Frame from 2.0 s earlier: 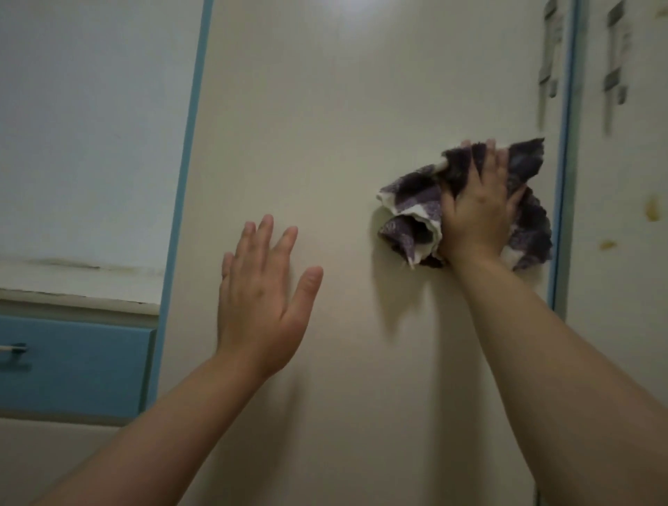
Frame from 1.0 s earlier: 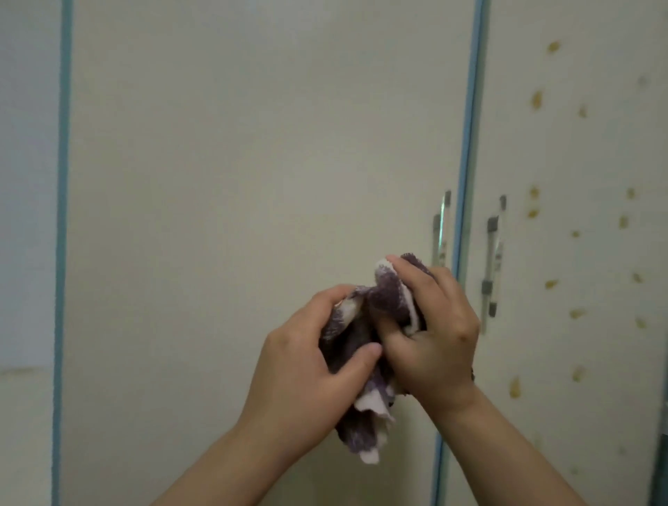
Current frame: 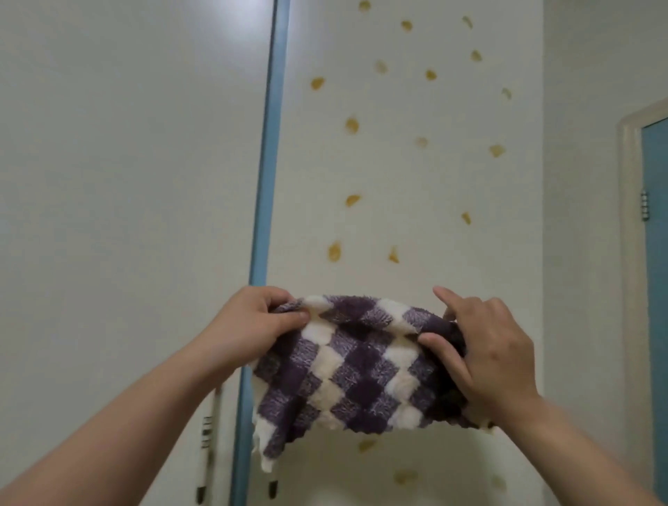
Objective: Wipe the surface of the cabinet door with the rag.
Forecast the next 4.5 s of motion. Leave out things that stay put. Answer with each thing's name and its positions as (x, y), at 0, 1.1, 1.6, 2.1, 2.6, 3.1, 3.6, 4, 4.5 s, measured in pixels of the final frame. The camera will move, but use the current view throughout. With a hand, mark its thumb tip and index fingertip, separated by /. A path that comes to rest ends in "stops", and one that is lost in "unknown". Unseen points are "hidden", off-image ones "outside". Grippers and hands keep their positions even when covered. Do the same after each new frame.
purple and white checkered rag: (363, 365) (374, 288) (365, 270) (369, 152) (374, 31) (375, 9) (452, 28) (480, 37) (463, 46)
left hand: (306, 313)/(300, 325) (316, 280)/(313, 267) (367, 256)/(337, 225) (372, 138)/(345, 95) (379, 18)/outside outside (464, 23)/outside (501, 34)/outside (476, 39)/outside
right hand: (426, 321)/(436, 286) (424, 289)/(409, 262) (372, 270)/(379, 236) (376, 148)/(382, 112) (383, 20)/outside outside (469, 22)/outside (505, 34)/(511, 9) (480, 41)/(489, 15)

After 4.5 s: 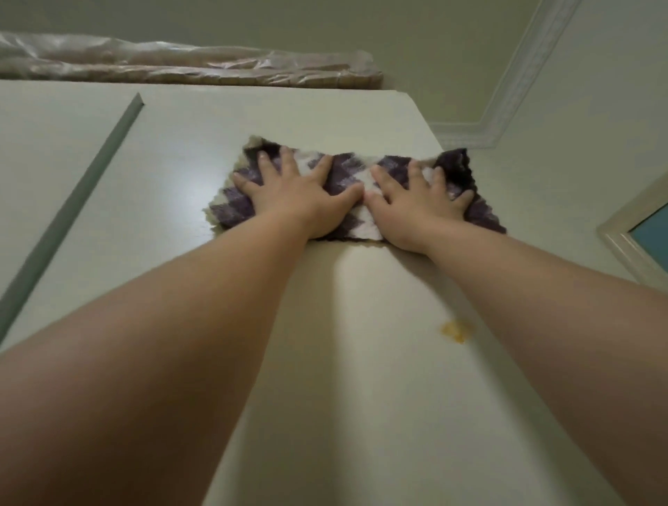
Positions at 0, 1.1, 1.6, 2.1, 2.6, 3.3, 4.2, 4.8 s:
purple and white checkered rag: (355, 196) (270, 256) (374, 287) (385, 456) (193, 316) outside outside hidden
left hand: (363, 184)/(329, 150) (265, 246)/(218, 203) (375, 275)/(329, 225) (386, 436)/(332, 334) (184, 309)/(144, 247) outside/(102, 416) outside/(430, 489) unknown
right hand: (371, 186)/(375, 161) (269, 245)/(281, 204) (385, 277)/(388, 236) (402, 468)/(408, 359) (202, 303)/(224, 248) outside/(197, 410) outside unknown

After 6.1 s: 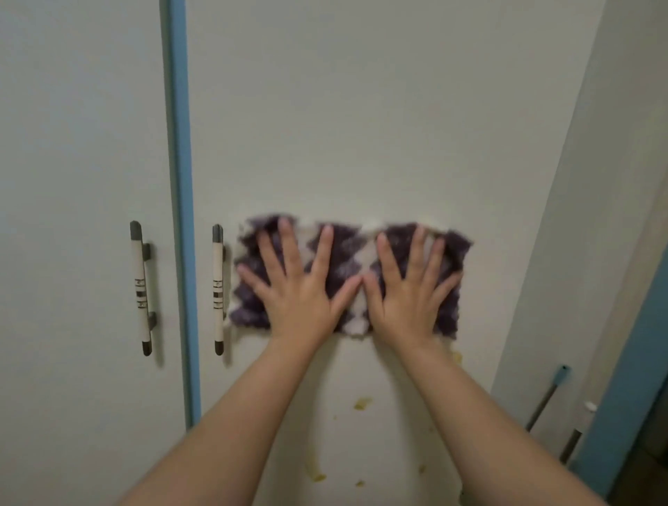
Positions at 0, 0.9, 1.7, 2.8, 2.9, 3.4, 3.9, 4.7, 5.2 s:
purple and white checkered rag: (351, 278) (401, 395) (316, 402) (328, 441) (335, 451) (411, 388) (406, 481) (377, 486) outside
left hand: (357, 268)/(320, 219) (395, 407)/(381, 361) (310, 402)/(281, 359) (321, 444)/(314, 406) (328, 453)/(322, 425) (407, 397)/(399, 361) outside/(402, 465) (299, 503)/(288, 466) outside
right hand: (364, 265)/(379, 229) (418, 388)/(432, 353) (326, 399)/(325, 367) (341, 441)/(342, 411) (351, 456)/(351, 428) (421, 387)/(439, 354) (433, 493)/(425, 466) (339, 463)/(381, 438) outside

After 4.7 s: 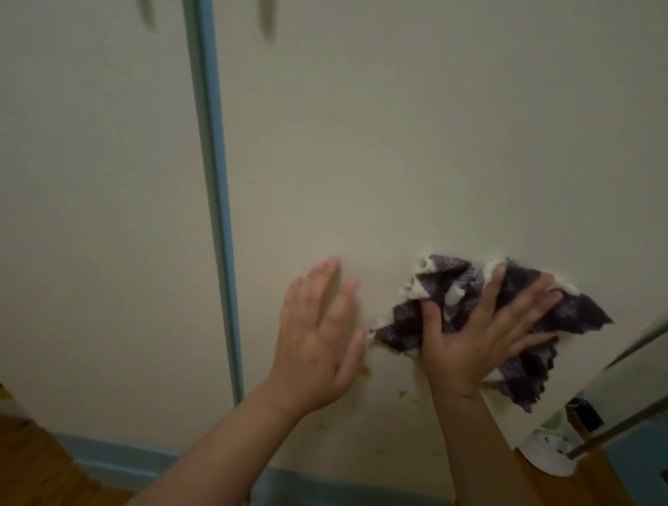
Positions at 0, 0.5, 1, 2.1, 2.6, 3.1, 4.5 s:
purple and white checkered rag: (488, 323) (297, 364) (326, 369) (288, 274) (282, 380) (315, 410) (387, 451)
left hand: (360, 322)/(350, 268) (239, 352)/(220, 311) (240, 355)/(235, 319) (181, 351)/(238, 333) (215, 366)/(243, 378) (237, 373)/(248, 387) (257, 389)/(236, 355)
right hand: (425, 288)/(511, 258) (256, 359)/(252, 328) (284, 367)/(289, 333) (235, 286)/(241, 233) (251, 386)/(246, 353) (289, 403)/(285, 383) (370, 440)/(364, 419)

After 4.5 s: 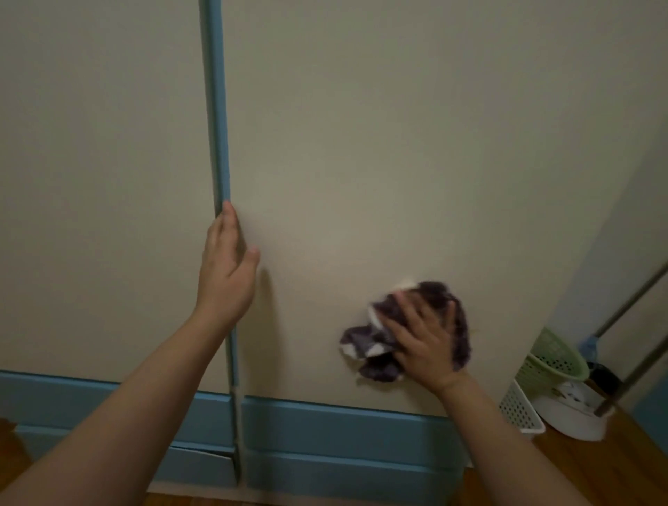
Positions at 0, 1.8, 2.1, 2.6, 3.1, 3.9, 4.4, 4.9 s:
purple and white checkered rag: (411, 332) (287, 373) (275, 287) (412, 181) (430, 283) (588, 144) (469, 254) (315, 245)
left hand: (251, 243)/(225, 198) (217, 273)/(231, 273) (212, 253)/(224, 244) (267, 223)/(233, 196) (275, 224)/(236, 201) (269, 218)/(236, 199) (276, 223)/(238, 200) (237, 214)/(215, 193)
right hand: (389, 326)/(380, 298) (279, 362)/(256, 346) (243, 296)/(235, 283) (382, 184)/(387, 135) (393, 290)/(399, 239) (547, 116)/(591, 75) (437, 239)/(469, 197) (283, 246)/(268, 228)

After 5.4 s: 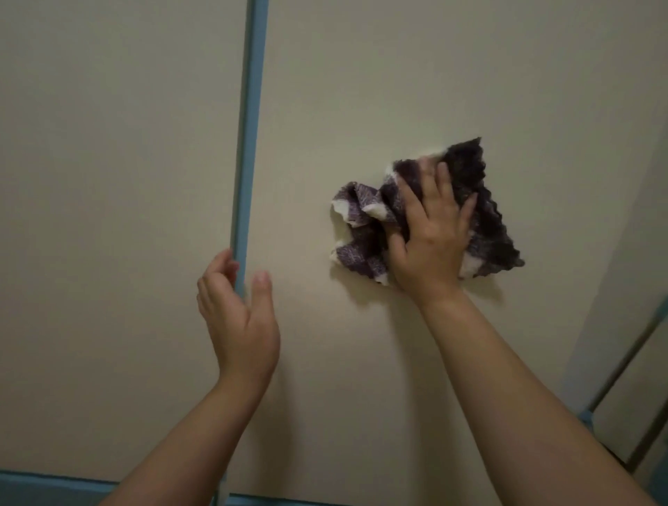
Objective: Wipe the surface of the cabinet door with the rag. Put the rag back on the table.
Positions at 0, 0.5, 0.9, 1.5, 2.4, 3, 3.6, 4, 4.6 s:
purple and white checkered rag: (426, 217) (426, 99) outside outside outside outside outside outside outside
left hand: (260, 269)/(235, 247) (346, 64)/(347, 33) outside outside outside outside outside outside outside
right hand: (394, 218)/(399, 173) (455, 89)/(466, 47) outside outside outside outside outside outside outside

